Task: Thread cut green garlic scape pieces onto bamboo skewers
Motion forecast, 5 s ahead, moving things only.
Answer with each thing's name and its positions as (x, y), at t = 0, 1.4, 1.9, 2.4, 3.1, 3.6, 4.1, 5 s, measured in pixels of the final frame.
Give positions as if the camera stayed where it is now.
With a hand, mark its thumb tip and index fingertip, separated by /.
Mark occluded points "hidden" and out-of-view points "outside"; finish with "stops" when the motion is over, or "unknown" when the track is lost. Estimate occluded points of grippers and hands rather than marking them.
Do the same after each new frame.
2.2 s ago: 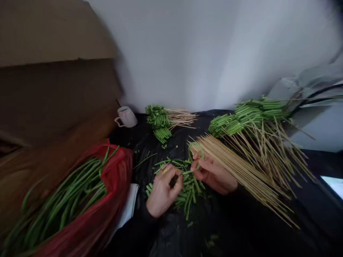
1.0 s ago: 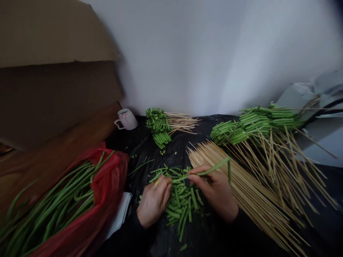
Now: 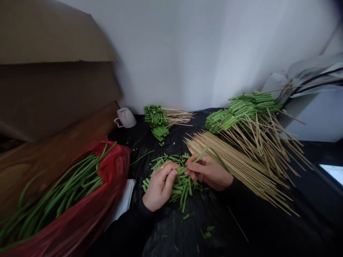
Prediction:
long green garlic scape: (204, 151) hidden (206, 120) (199, 142) (200, 142) (200, 146) (204, 147) (207, 148)
left hand: (175, 171)/(181, 175) (172, 165)/(173, 164) (174, 168)/(179, 167) (176, 146)/(179, 147) (188, 163)/(187, 164) (183, 155)/(180, 156) (179, 151)/(179, 152) (168, 144)/(168, 144)

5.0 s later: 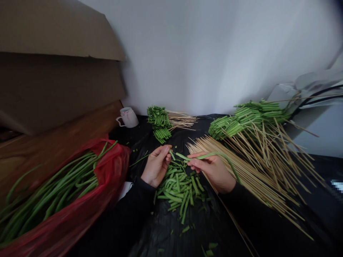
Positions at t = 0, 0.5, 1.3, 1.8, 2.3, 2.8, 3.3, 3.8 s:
long green garlic scape: (212, 154) (210, 151) (189, 149) (191, 149) (206, 148) (220, 156) (233, 168) (230, 168)
left hand: (171, 148)/(171, 148) (164, 142)/(167, 146) (188, 162)/(186, 161) (188, 161)/(186, 162) (186, 162)/(190, 165) (192, 173)/(189, 173) (183, 158)/(182, 158) (164, 144)/(166, 146)
right hand: (191, 160)/(187, 157) (195, 155)/(195, 160) (183, 170)/(184, 174) (196, 159)/(195, 161) unknown

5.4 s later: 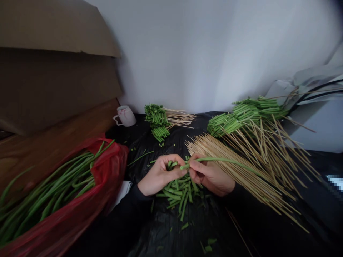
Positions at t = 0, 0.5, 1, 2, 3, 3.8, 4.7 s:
long green garlic scape: (220, 160) (222, 157) (222, 149) (216, 150) (216, 153) (207, 150) (210, 148)
left hand: (187, 169)/(183, 171) (182, 159)/(180, 170) (181, 158)/(179, 170) (182, 159)/(180, 164) (176, 151)/(177, 157) (182, 160)/(182, 163) (188, 168)/(184, 173)
right hand: (190, 160)/(193, 168) (184, 164)/(190, 170) (190, 158)/(194, 163) (193, 154)/(193, 158) (191, 155)/(191, 156) unknown

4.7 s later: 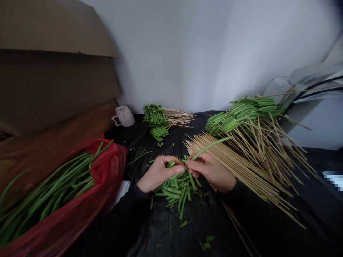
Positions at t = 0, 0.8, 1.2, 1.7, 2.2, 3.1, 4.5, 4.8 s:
long green garlic scape: (208, 147) (215, 152) (211, 159) (212, 155) (202, 149) (205, 155) (198, 163) (200, 158)
handful of cut garlic scape pieces: (170, 165) (168, 162) (159, 154) (160, 158) (167, 163) (165, 159) (160, 156) (154, 156)
left hand: (186, 167)/(182, 172) (184, 163)/(182, 166) (172, 150)/(174, 150) (167, 147)/(170, 152) (182, 161)/(180, 170) (182, 160)/(180, 163) (174, 150)/(174, 155) (158, 143)/(159, 147)
right hand: (185, 162)/(188, 166) (191, 155)/(193, 157) (188, 158)/(186, 156) (190, 154)/(191, 158) (193, 152)/(193, 157) (191, 155)/(193, 158) (185, 161)/(184, 157) (186, 157)/(187, 159)

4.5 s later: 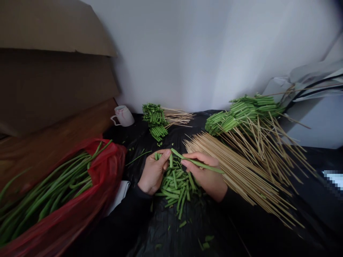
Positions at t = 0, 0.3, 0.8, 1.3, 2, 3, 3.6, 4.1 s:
long green garlic scape: (197, 163) (199, 158) (202, 155) (195, 169) (200, 156) (195, 155) (191, 156) (179, 158)
handful of cut garlic scape pieces: (158, 156) (153, 156) (159, 156) (161, 157) (157, 157) (169, 166) (163, 160) (156, 156)
left hand: (173, 150)/(172, 155) (157, 143)/(158, 147) (175, 152)/(173, 158) (176, 155)/(172, 160) (173, 153)/(171, 158) (186, 169)/(183, 171) (177, 156)/(178, 160) (171, 151)/(170, 155)
right hand: (184, 161)/(182, 157) (185, 157)/(186, 158) (190, 152)/(189, 154) (186, 165)/(183, 165) (187, 154)/(190, 160) (189, 154)/(191, 157) (187, 156)/(189, 159) (181, 162)/(181, 165)

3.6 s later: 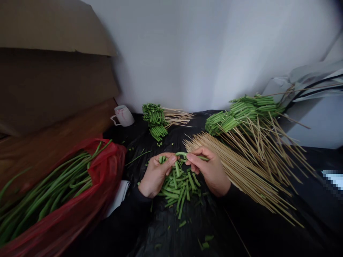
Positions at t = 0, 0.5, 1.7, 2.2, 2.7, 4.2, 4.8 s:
long green garlic scape: (191, 156) (179, 158) (179, 160) (179, 159) (183, 169) (179, 158) (180, 158)
handful of cut garlic scape pieces: (162, 160) (156, 156) (160, 157) (157, 157) (161, 161) (154, 160) (163, 163)
left hand: (177, 156)/(178, 160) (170, 151)/(170, 155) (174, 157)/(172, 162) (173, 155)/(172, 153) (177, 160)/(180, 166) (158, 145)/(160, 150) (177, 160)/(177, 159)
right hand: (187, 156)/(189, 159) (180, 162)/(181, 165) (180, 163)/(179, 166) (182, 161)/(181, 164) (190, 154)/(188, 160) (184, 159)/(183, 164) (185, 159)/(182, 160)

